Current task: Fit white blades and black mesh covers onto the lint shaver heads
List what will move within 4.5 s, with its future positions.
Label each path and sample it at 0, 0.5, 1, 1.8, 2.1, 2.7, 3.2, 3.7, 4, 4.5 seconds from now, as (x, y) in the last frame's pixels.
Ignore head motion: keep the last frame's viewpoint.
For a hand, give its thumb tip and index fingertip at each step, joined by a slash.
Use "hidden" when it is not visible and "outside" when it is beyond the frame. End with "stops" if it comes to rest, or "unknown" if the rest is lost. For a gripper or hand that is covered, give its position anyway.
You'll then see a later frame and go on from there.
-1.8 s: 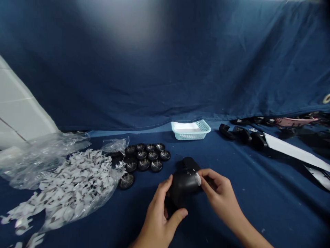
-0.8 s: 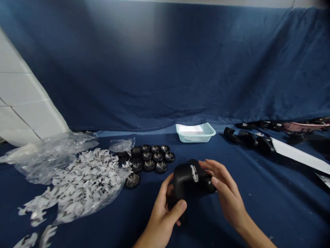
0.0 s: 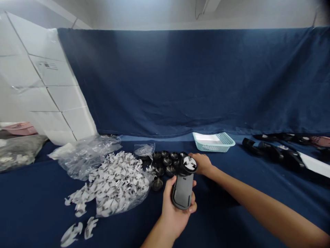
black lint shaver body: (184, 186) (191, 194) (191, 195) (189, 193) (189, 191) (190, 193) (190, 192) stops
white shaver blade: (190, 163) (197, 172) (197, 172) (195, 169) (195, 168) (199, 169) stops
black mesh cover: hidden (212, 153) (220, 167) (218, 182) (218, 183) (215, 188) (219, 179) (220, 189) (218, 187) (216, 181)
left hand: (177, 177)/(189, 179) (182, 182)/(201, 188) (182, 183)/(201, 188) (182, 181)/(198, 187) (180, 180)/(196, 186) (183, 182)/(193, 188) (183, 181)/(195, 185) (182, 180)/(193, 185) stops
right hand: (187, 160)/(187, 157) (216, 160)/(221, 149) (217, 178)/(211, 155) (219, 190)/(198, 167) (220, 191)/(197, 170) (215, 194)/(195, 172) (218, 190)/(199, 162) (220, 201)/(200, 172) (216, 196)/(198, 169) (215, 189)/(199, 165)

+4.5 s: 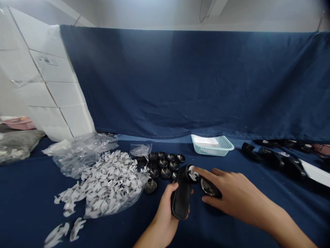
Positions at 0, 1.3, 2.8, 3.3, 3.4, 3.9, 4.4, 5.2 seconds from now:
black lint shaver body: (182, 194) (181, 194) (178, 193) (184, 212) (186, 218) (191, 226) (191, 228) (192, 231)
white shaver blade: (193, 174) (191, 173) (181, 171) (190, 186) (193, 193) (200, 207) stops
black mesh cover: (210, 187) (208, 185) (215, 224) (208, 236) stops
left hand: (177, 184)/(187, 187) (175, 183)/(186, 188) (172, 176)/(184, 182) (187, 187)/(190, 186) (190, 191)/(191, 187) (197, 200)/(199, 198) (198, 202)/(200, 201) (199, 204)/(200, 202)
right hand: (209, 195)/(193, 168) (210, 195)/(191, 168) (219, 233)/(200, 208) (206, 194)/(201, 180) (202, 192)/(197, 181) (202, 200)/(198, 193) (201, 202)/(197, 195) (200, 203)/(198, 198)

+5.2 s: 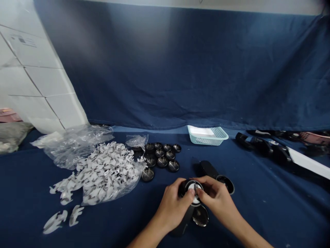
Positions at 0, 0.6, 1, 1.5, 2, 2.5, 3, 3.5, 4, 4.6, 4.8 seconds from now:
black lint shaver body: (186, 212) (187, 212) (182, 200) (182, 186) (179, 183) (182, 195) (191, 212) (190, 197) (191, 208) (190, 191) (188, 199)
white shaver blade: (195, 193) (194, 189) (180, 172) (178, 164) (176, 164) (188, 169) (203, 184) hidden hidden hidden hidden
black mesh cover: (201, 216) (201, 216) (201, 216) (201, 216) (202, 218) (220, 179) (217, 179) (208, 185) (206, 190) (206, 184) (206, 187)
left hand: (193, 189)/(194, 187) (190, 184)/(193, 185) (176, 169)/(193, 184) (175, 173)/(185, 176) (173, 171)/(183, 176) (179, 173)/(188, 181) (191, 184)/(193, 186) (198, 188)/(189, 176) (195, 188)/(192, 185) (196, 188)/(186, 175) (195, 184)/(188, 178)
right hand: (194, 187)/(192, 183) (198, 183)/(193, 176) (194, 191)/(189, 176) (202, 195)/(197, 190) (201, 229)/(185, 209) (219, 181)/(223, 172) (216, 188)/(228, 178) (209, 196)/(213, 167) (208, 203)/(203, 186) (207, 193)/(204, 172) (209, 199)/(203, 178)

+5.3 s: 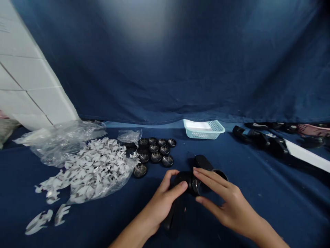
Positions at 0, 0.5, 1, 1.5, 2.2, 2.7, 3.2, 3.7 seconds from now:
black lint shaver body: (180, 198) (182, 188) (175, 194) (176, 112) (178, 112) (181, 110) (172, 102) (197, 105)
black mesh cover: (196, 184) (198, 180) (190, 179) (192, 117) (195, 118) (199, 119) (187, 110) (213, 117)
left hand: (185, 181)/(181, 176) (188, 185)/(179, 171) (181, 174)/(179, 172) (183, 124)/(173, 111) (185, 124)/(175, 111) (188, 126)/(178, 109) (180, 117)/(170, 106) (199, 133)/(187, 109)
right hand: (201, 197)/(193, 173) (198, 191)/(197, 170) (194, 191)/(187, 176) (196, 109)/(188, 108) (197, 112)/(185, 121) (203, 108)/(186, 120) (189, 117)/(186, 106) (217, 112)/(202, 113)

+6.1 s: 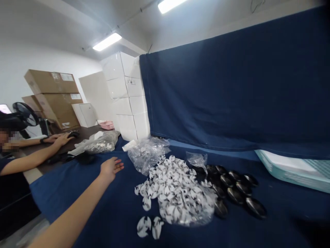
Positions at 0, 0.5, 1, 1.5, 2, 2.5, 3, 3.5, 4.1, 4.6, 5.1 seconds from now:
black lint shaver body: (316, 233) (316, 233) (316, 233) (328, 237) outside outside outside outside outside outside outside
black mesh cover: hidden hidden hidden (232, 163) (278, 228) stops
white shaver blade: hidden hidden hidden hidden hidden hidden (205, 172) outside outside outside outside
left hand: (121, 154)/(123, 156) (196, 179)/(191, 179) (224, 179)/(219, 171) (244, 170)/(237, 169) (274, 203)/(260, 184) (203, 189)/(200, 182) (212, 176)/(208, 164) outside outside outside outside

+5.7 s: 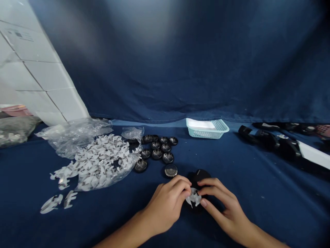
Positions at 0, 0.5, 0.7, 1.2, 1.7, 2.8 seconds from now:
black lint shaver body: (199, 187) (199, 186) (199, 188) (204, 192) (210, 198) (203, 194)
white shaver blade: (193, 198) (193, 201) (195, 199) (193, 199) (197, 204) (190, 194)
left hand: (187, 191)/(191, 197) (185, 197)/(197, 199) (186, 201)/(198, 202) (190, 194)/(192, 201) (189, 201)/(204, 211) (192, 199)/(194, 181)
right hand: (203, 201)/(199, 197) (202, 204)/(198, 192) (202, 203)/(197, 188) (200, 208)/(196, 190) (202, 207)/(198, 186) (202, 205)/(200, 181)

